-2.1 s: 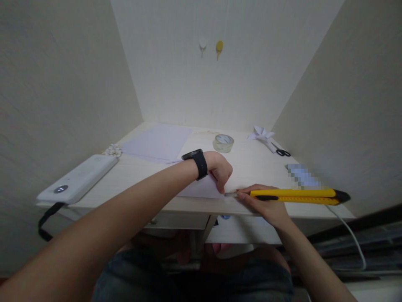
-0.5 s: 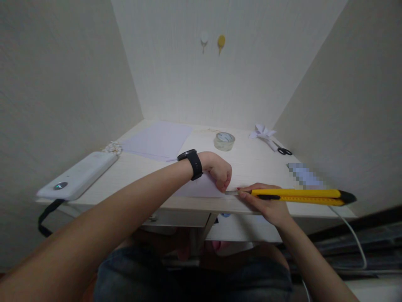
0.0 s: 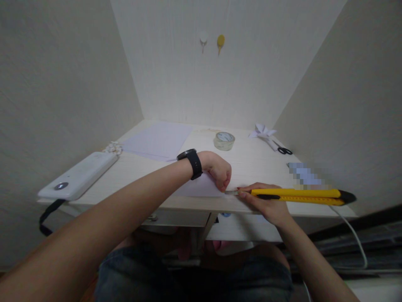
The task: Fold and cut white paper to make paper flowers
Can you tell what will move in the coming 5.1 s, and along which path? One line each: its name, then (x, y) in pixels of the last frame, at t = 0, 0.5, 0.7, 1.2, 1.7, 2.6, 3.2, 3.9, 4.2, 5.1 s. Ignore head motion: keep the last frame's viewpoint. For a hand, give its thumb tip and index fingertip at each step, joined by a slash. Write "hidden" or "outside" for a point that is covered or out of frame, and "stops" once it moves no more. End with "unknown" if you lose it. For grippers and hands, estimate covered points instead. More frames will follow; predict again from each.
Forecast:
yellow utility knife: (293, 195) (293, 196) (293, 198) (292, 197) (297, 189) (294, 187) (288, 187) (286, 187) (286, 188) (284, 185)
folded white paper triangle: (202, 188) (202, 188) (202, 188) (207, 186) (203, 188) (204, 174) (209, 178) (207, 178) (205, 179) (195, 189)
left hand: (220, 191)/(222, 192) (222, 192)/(220, 192) (222, 190)/(220, 191) (222, 191)/(221, 192) (221, 187)/(222, 189) (199, 156)/(204, 150) (205, 175)/(206, 154) (202, 174)/(202, 154) (202, 170)/(204, 154) (211, 194)/(213, 184)
right hand: (239, 192)/(238, 193) (238, 192)/(237, 193) (238, 192)/(237, 193) (237, 193)/(237, 194) (249, 183)/(250, 183) (256, 178)/(260, 176) (245, 186)/(246, 184) (240, 186)/(243, 187) (240, 186)/(241, 187) (243, 183)/(245, 182)

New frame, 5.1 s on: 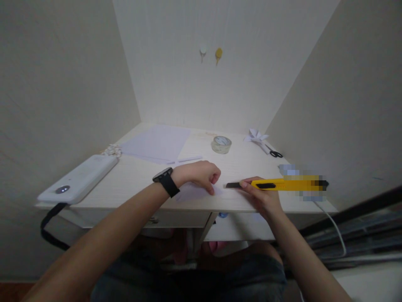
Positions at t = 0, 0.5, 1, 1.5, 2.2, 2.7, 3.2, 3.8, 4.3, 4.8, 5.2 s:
folded white paper triangle: (197, 190) (202, 189) (201, 189) (200, 189) (202, 188) (202, 186) (202, 184) (201, 183) (201, 183) (199, 188) (205, 182)
left hand: (212, 195)/(213, 186) (217, 186)/(221, 185) stops
right hand: (242, 184)/(243, 183) (236, 184)/(236, 182) (235, 184)/(235, 184) (235, 184)/(234, 185) stops

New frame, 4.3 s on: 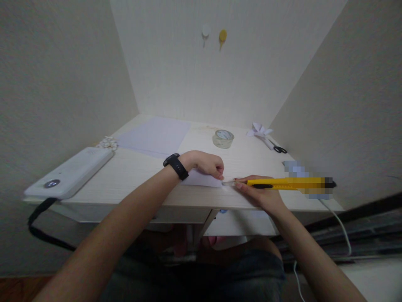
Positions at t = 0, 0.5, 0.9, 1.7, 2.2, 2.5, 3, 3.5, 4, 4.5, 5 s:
yellow utility knife: (279, 183) (278, 182) (278, 182) (278, 181) (288, 178) (284, 182) (279, 180) (279, 180) (277, 180) (278, 181) (279, 185)
folded white paper triangle: (200, 179) (198, 184) (205, 177) (200, 182) (203, 174) (205, 176) (205, 181) (205, 183) stops
left hand: (221, 180)/(215, 179) (218, 181)/(214, 183) (219, 180)/(219, 181) (215, 180)/(218, 182) (213, 155)/(212, 155) (204, 157)/(201, 154) (210, 173)/(212, 161) (209, 175)/(210, 159) (209, 175)/(210, 159) (209, 175)/(210, 159) (215, 176)/(217, 169)
right hand: (235, 183)/(235, 184) (236, 182)/(235, 183) (236, 183)/(235, 183) (237, 182)/(236, 182) (252, 170)/(255, 169) (243, 177)/(245, 175) (238, 178)/(238, 178) (238, 177)/(238, 177) (237, 177)/(236, 177) stops

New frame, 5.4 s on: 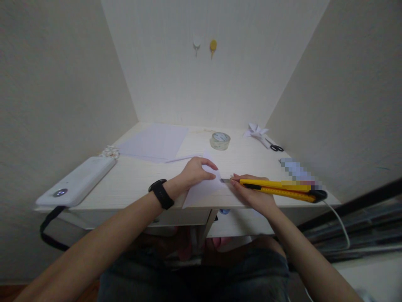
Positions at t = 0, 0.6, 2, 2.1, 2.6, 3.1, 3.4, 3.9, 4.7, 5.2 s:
folded white paper triangle: (204, 186) (203, 186) (206, 189) (204, 188) (203, 187) (207, 176) (203, 180) (203, 183) stops
left hand: (214, 177)/(216, 170) (214, 177)/(216, 169) (216, 184)/(215, 175) (214, 182)/(216, 174) (214, 183)/(217, 174) (213, 174)/(223, 163) (205, 185)/(214, 171) (207, 187)/(211, 180) stops

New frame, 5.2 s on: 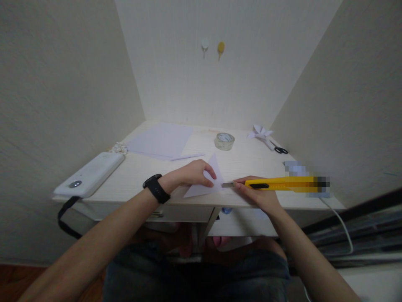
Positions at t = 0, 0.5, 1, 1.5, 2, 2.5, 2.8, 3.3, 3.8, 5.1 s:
left hand: (212, 186)/(215, 180) (212, 185)/(215, 180) (213, 185)/(215, 180) (212, 186)/(215, 180) (212, 185)/(215, 180) (212, 185)/(215, 180) (212, 184)/(216, 179) (213, 184)/(215, 179) (212, 184)/(215, 178) (214, 181)/(217, 171)

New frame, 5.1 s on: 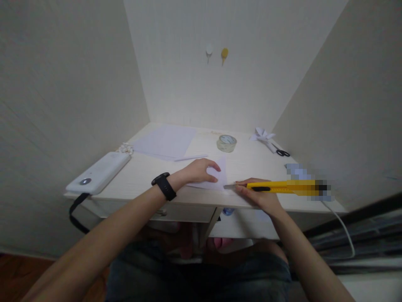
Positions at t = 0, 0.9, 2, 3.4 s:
yellow utility knife: (278, 186) (260, 168) (251, 151) (232, 158)
left hand: (216, 182)/(219, 172) (222, 169)/(216, 175) unknown
right hand: (237, 187)/(236, 186) (268, 166)/(257, 156) (251, 157)/(257, 158) (129, 148)/(131, 152)

